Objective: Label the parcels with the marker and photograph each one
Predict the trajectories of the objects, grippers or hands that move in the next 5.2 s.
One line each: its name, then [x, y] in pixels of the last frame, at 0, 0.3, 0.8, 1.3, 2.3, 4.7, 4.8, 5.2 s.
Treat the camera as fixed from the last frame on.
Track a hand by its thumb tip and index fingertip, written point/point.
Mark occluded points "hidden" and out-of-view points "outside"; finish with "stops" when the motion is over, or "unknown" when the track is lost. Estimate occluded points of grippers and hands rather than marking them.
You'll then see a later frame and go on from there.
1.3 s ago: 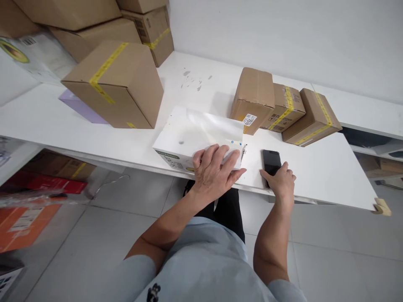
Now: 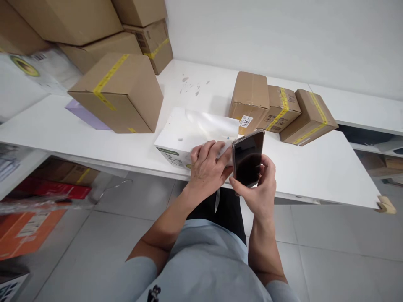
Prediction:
white printed carton: [195, 138] [196, 137] [195, 138] [195, 137] [197, 138] [342, 127] stops
black smartphone: [248, 159] [245, 160] [245, 156] [242, 155] [261, 162] [264, 169] [264, 169] [262, 166]
large brown box with yellow tape: [120, 92] [120, 92] [120, 92] [120, 92] [120, 92] [127, 85] [134, 86] [183, 104]
left hand: [231, 163]/[231, 147] [229, 163]/[230, 149] [229, 164]/[232, 147] [226, 164]/[231, 149] [205, 172]/[205, 151] [139, 98]/[103, 82] [145, 99]/[116, 84] [192, 132]/[172, 109]
right hand: [232, 177]/[255, 156] [231, 177]/[254, 153] [230, 173]/[255, 148] [229, 173]/[252, 147] [253, 161]/[268, 153] unknown

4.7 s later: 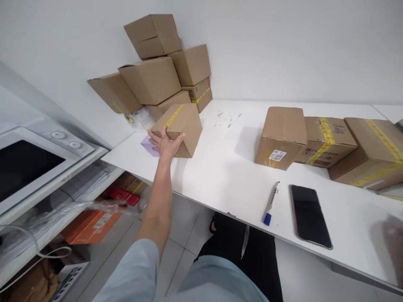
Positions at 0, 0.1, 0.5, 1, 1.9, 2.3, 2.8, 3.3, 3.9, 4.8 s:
large brown box with yellow tape: [178, 128] [182, 129] [216, 146] [228, 163] [222, 160] [200, 158] [205, 166] [212, 156] [219, 173] [214, 167]
left hand: [185, 136]/[165, 127] [188, 137]/[172, 127] [222, 166]/[207, 146] [225, 182]/[219, 165] [200, 171]/[209, 164] [219, 199]/[214, 190] [174, 192]/[175, 185] [173, 188]/[174, 175] unknown

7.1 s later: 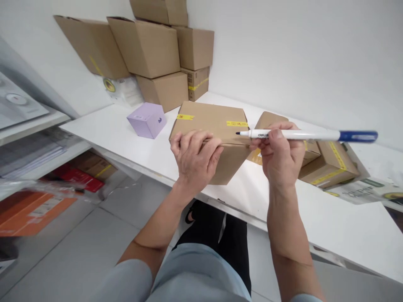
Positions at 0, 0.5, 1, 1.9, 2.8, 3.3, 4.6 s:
black smartphone: [285, 203] [285, 203] [285, 203] [285, 203] [280, 198] [288, 198] [242, 172]
white marker with blue cap: [307, 135] [299, 122] [295, 118] [310, 157] [261, 188] stops
left hand: [221, 147]/[219, 144] [219, 148]/[218, 143] [218, 148]/[218, 144] [219, 148]/[219, 143] [223, 148]/[219, 143] [222, 148]/[220, 143] [209, 146]/[215, 143]
right hand: [274, 132]/[271, 131] [254, 124]/[246, 135] [246, 125]/[241, 138] [286, 154]/[280, 161] [271, 197]/[293, 204] [279, 196]/[287, 199] [216, 188]/[254, 163]

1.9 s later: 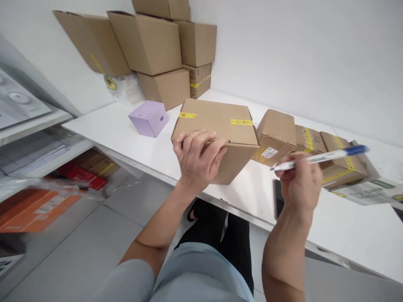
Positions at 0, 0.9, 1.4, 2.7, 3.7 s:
black smartphone: [278, 199] [284, 199] [293, 199] [246, 172] [240, 169]
white marker with blue cap: [320, 158] [265, 189] stops
left hand: [224, 148]/[224, 142] [228, 148]/[224, 142] [227, 148]/[225, 142] [213, 145]/[220, 142] [217, 146]/[220, 141]
right hand: [294, 155]/[287, 162] [275, 198]/[297, 205] [284, 197]/[291, 200] [221, 190]/[262, 165] [220, 186]/[258, 162]

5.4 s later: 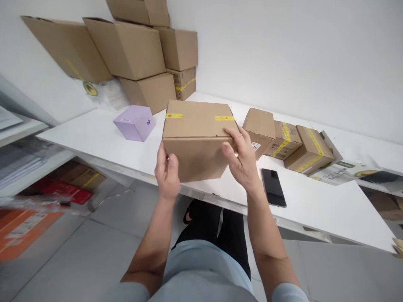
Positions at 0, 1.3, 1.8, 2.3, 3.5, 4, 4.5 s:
white printed carton: [339, 166] [339, 166] [339, 166] [342, 147] [285, 136] stops
large brown box with yellow tape: [198, 138] outside [379, 221] [351, 204] [364, 193] [314, 148] [316, 148]
brown box with white label: [259, 132] [259, 132] [259, 132] [257, 131] [204, 121] stops
left hand: [170, 158]/[164, 138] [345, 262]/[362, 245] [268, 163]/[271, 161] [247, 128]/[237, 124] [181, 135]/[173, 131] [148, 148]/[140, 139] [144, 131]/[123, 117]
right hand: [227, 145]/[227, 131] outside unknown

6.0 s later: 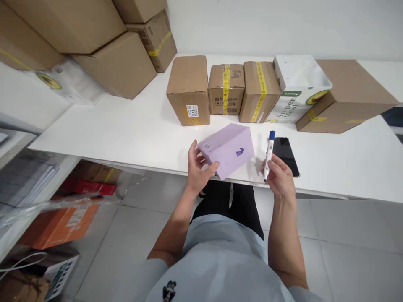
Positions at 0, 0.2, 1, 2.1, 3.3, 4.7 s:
white marker with blue cap: [269, 155] [274, 159] [269, 164] [260, 164] [252, 165] [270, 162]
small purple box: [227, 149] [231, 154] [232, 155] [233, 152] [224, 152] [219, 143]
right hand: [267, 160]/[267, 154] [268, 166]/[269, 161] [256, 164]/[257, 161] [245, 167]/[245, 153] [244, 162]/[238, 164] [258, 158]/[248, 157]

